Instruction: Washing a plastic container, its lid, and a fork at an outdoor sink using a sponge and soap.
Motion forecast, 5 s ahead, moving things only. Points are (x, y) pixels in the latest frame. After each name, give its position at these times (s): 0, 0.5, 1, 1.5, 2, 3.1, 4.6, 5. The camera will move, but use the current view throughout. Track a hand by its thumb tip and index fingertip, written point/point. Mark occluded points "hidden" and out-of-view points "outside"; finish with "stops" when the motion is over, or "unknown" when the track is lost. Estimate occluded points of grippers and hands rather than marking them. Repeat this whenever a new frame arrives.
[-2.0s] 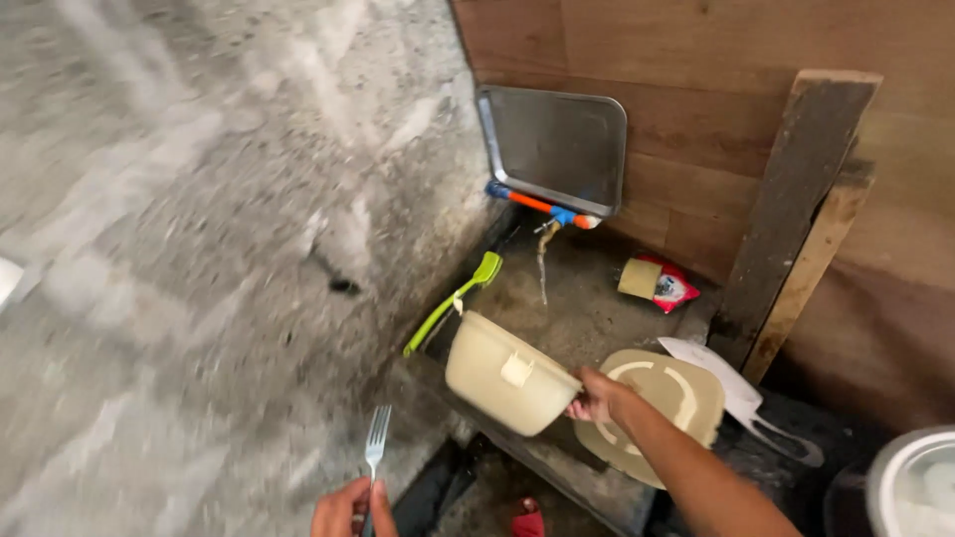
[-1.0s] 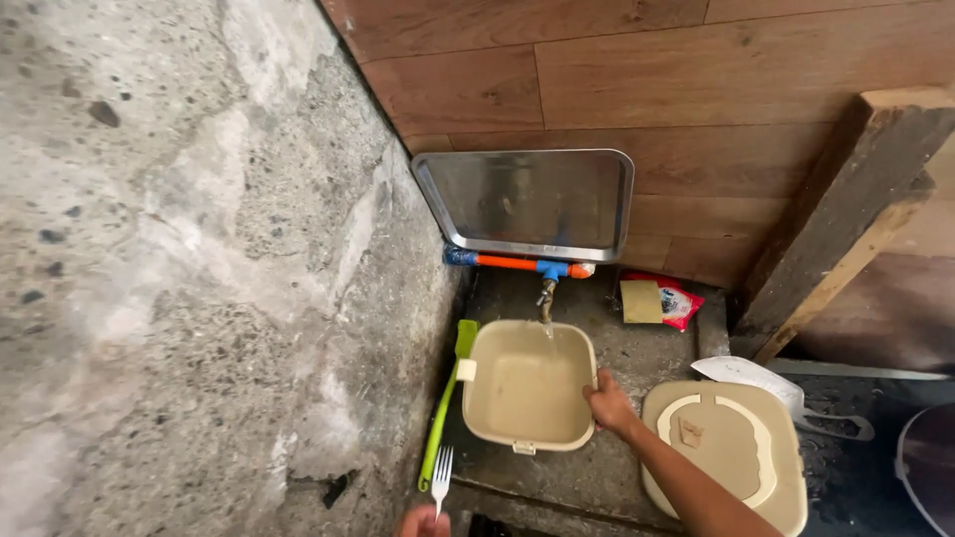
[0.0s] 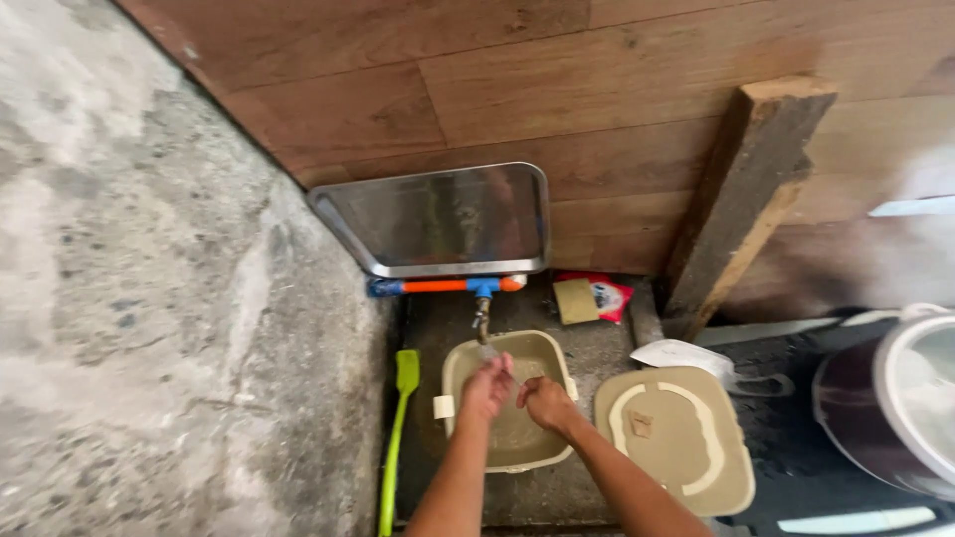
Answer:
beige plastic container: (507, 403) (507, 403) (502, 400) (497, 410) (491, 412) (439, 420) (507, 462) (514, 470)
metal fork: (500, 373) (624, 373) (580, 370) stops
beige lid with white handles: (675, 440) (675, 440) (675, 440) (641, 439) (690, 447) (752, 465) stops
yellow and green sponge: (576, 301) (576, 301) (576, 301) (576, 301) (576, 301) (576, 301) (563, 438) (545, 478)
steel wool scourer: hidden hidden hidden hidden hidden hidden (559, 444) (546, 487)
left hand: (500, 354)/(507, 354) (490, 343)/(498, 353) (452, 410)/(441, 418) (458, 438)/(442, 434) (459, 444)/(454, 433) (448, 394)/(433, 370) outside (548, 513)/(545, 501)
right hand: (531, 391)/(519, 405) (636, 388)/(631, 383) (517, 372)/(502, 355) (691, 421)/(722, 418) (773, 448)/(770, 439) (751, 484)/(780, 450) (564, 438)/(558, 420) (562, 496)/(548, 463)

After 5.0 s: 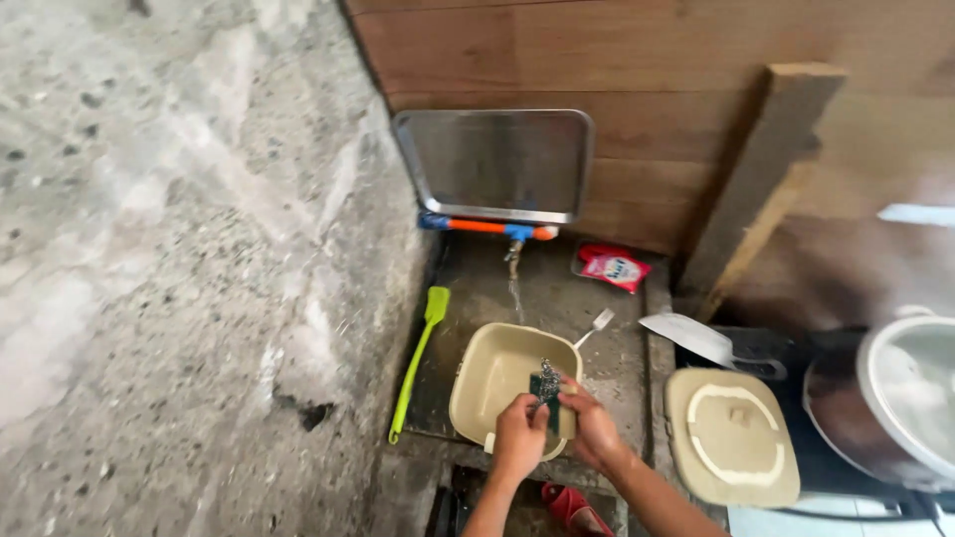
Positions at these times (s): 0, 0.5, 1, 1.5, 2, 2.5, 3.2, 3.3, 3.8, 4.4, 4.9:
yellow and green sponge: (545, 400) (651, 386) (625, 280) (611, 300) (606, 370) (566, 342) (568, 349) (567, 349) (578, 342) (620, 372) (611, 373)
steel wool scourer: (548, 383) (595, 350) (635, 321) stops
pink soap pouch: (615, 268) (615, 268) (620, 268) (589, 306) (542, 355) (534, 368) (526, 383) (527, 381) (510, 368) (607, 277) (624, 265)
left hand: (545, 407)/(543, 402) (602, 319)/(596, 323) (563, 366)/(548, 348) (558, 358)/(548, 354) (540, 334)/(545, 340) (538, 326)/(532, 341) (557, 352)/(541, 349) (548, 346)/(539, 349) (529, 333)/(520, 343) (607, 262)/(615, 260) (510, 373)/(488, 352)
right hand: (559, 397)/(552, 374) (648, 392)/(645, 381) (621, 294)/(629, 273) (605, 308)/(616, 291) (587, 369)/(591, 362) (587, 322)/(562, 303) (542, 357)/(545, 340) (542, 350)/(547, 344) (580, 332)/(572, 313) (617, 362)/(612, 365) (625, 353)/(615, 347)

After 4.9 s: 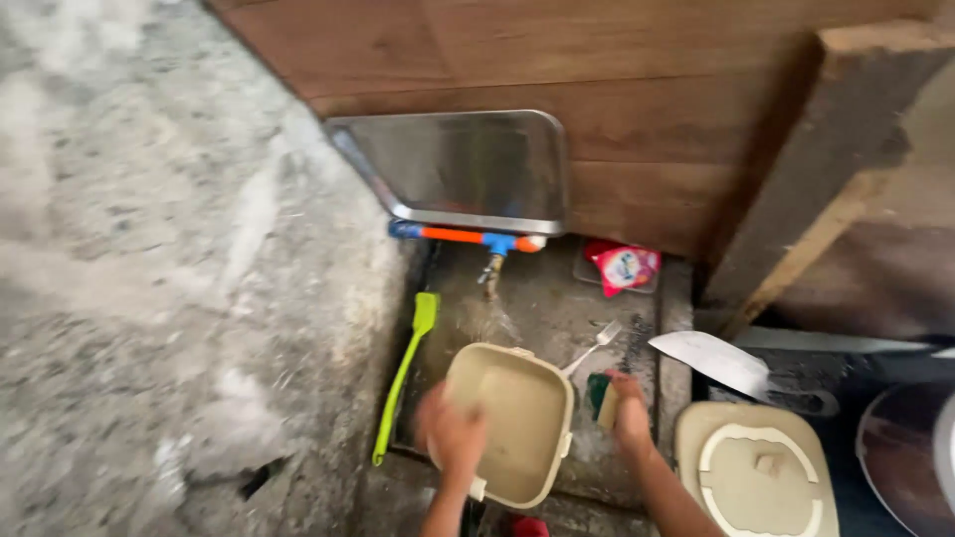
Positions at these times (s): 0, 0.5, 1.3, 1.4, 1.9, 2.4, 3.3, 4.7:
beige plastic container: (509, 424) (512, 426) (514, 369) (502, 367) (419, 351) (418, 397) (499, 444) (560, 441)
yellow and green sponge: (603, 400) (571, 390) (595, 347) (599, 350) (599, 372) (575, 385) hidden hidden
left hand: (477, 408)/(454, 383) (442, 450)/(417, 443) (428, 361)/(435, 351) (416, 360)/(421, 349) (449, 336)/(446, 317) (421, 374)/(422, 349) (463, 468)/(452, 431) (477, 500)/(467, 472)
right hand: (618, 380)/(609, 369) (547, 396)/(563, 377) (574, 348)/(577, 340) (572, 343)/(580, 337) (591, 355)/(591, 351) (572, 376)/(572, 373) (516, 473)/(513, 475) (534, 461)/(523, 452)

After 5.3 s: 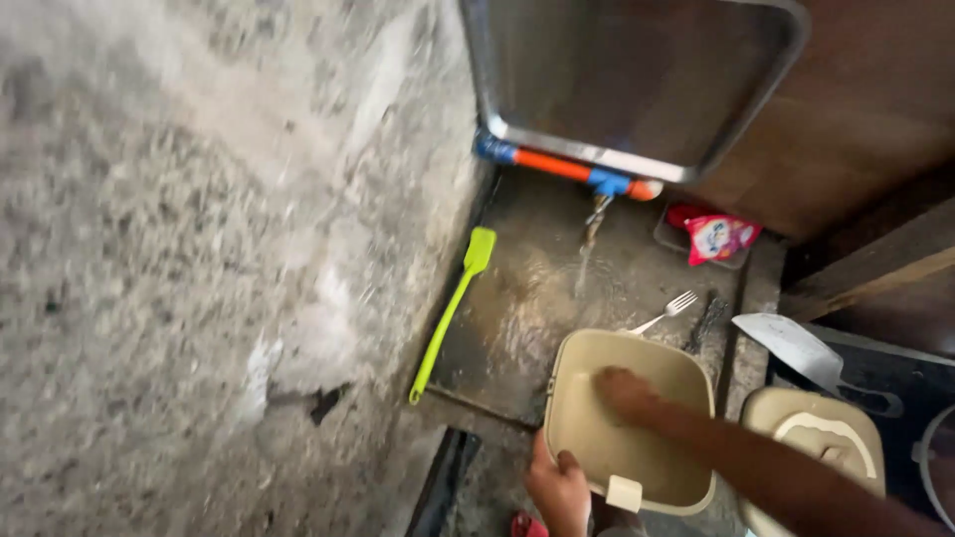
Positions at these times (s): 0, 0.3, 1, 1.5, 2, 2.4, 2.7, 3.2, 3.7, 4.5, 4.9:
beige plastic container: (631, 421) (635, 422) (620, 410) (623, 399) (610, 391) (613, 394) (605, 395) (606, 389) (618, 394) (621, 368) (616, 363)
left hand: (560, 456)/(544, 422) (560, 451)/(541, 422) (552, 413)/(524, 380) (556, 410)/(535, 364) (538, 399)/(527, 352) (539, 407)/(530, 361) (537, 408)/(524, 361) (539, 407)/(520, 360) (547, 389)/(526, 360) (560, 376)/(527, 338) (553, 354)/(537, 316)
right hand: (605, 408)/(600, 395) (615, 400)/(621, 401) (583, 441)/(576, 433) (575, 390)/(579, 368) (555, 450)/(532, 434) (557, 431)/(548, 418) (557, 425)/(552, 417) (603, 444)/(593, 425) (566, 439)/(561, 433) (551, 306)/(558, 316) (562, 315)/(555, 289)

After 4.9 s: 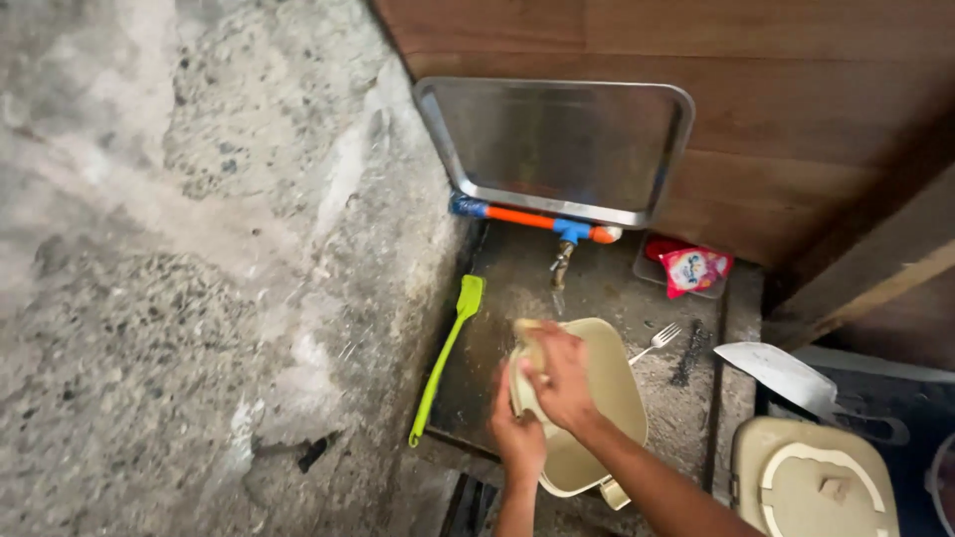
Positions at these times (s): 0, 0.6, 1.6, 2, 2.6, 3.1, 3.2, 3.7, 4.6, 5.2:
beige plastic container: (582, 406) (575, 411) (608, 426) (613, 406) stops
yellow and green sponge: (528, 343) hidden (572, 347) hidden hidden hidden hidden hidden (583, 328) (591, 327)
left hand: (524, 400)/(506, 365) (522, 396)/(518, 360) (555, 374)/(552, 369) (539, 394)/(547, 371) (539, 380)/(534, 375) (553, 389)/(549, 369) (554, 389)/(554, 371) (555, 380)/(551, 372) (553, 376)/(553, 360) (552, 377)/(550, 354)
right hand: (521, 364)/(518, 339) (531, 353)/(526, 362) (573, 358)/(563, 342) (560, 354)/(562, 354) (547, 368)/(536, 357) (560, 341)/(556, 340) (548, 348)/(545, 350) (555, 348)/(557, 342) (577, 347)/(577, 320) (597, 332)/(588, 323)

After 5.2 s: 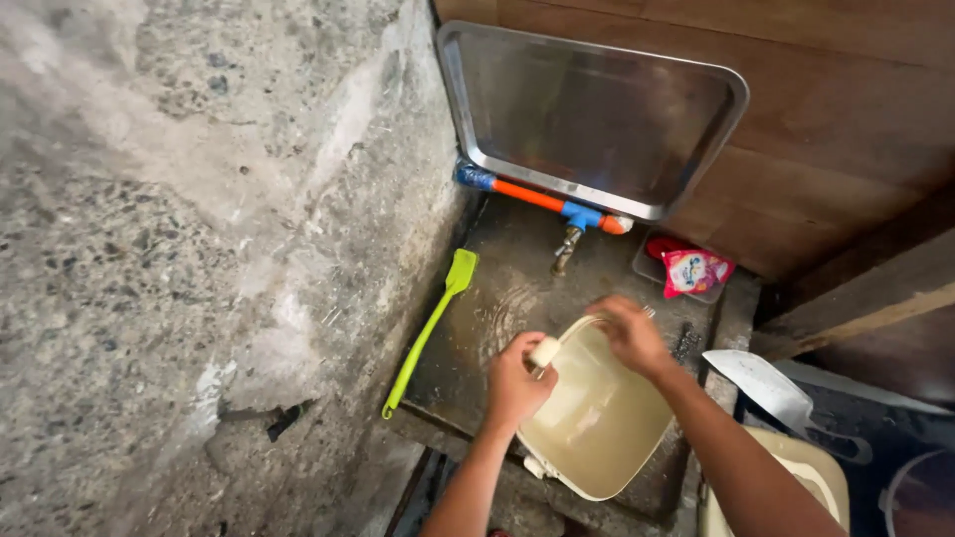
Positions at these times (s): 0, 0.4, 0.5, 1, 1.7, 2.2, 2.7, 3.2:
beige plastic container: (594, 407) (601, 408) (597, 399) (600, 396) (608, 406) (603, 404) (578, 392) (588, 401)
left hand: (542, 365)/(543, 342) (526, 389)/(524, 379) (525, 384)/(523, 371) (523, 386)/(525, 369) (532, 379)/(502, 343) (542, 383)/(494, 353) (525, 407)/(508, 371) (543, 394)/(490, 348)
right hand: (593, 325)/(585, 315) (607, 334)/(594, 308) (601, 360)/(582, 347) (571, 356)/(556, 347) (552, 367)/(532, 365) (576, 339)/(554, 331) (560, 350)/(549, 351) (572, 334)/(563, 332)

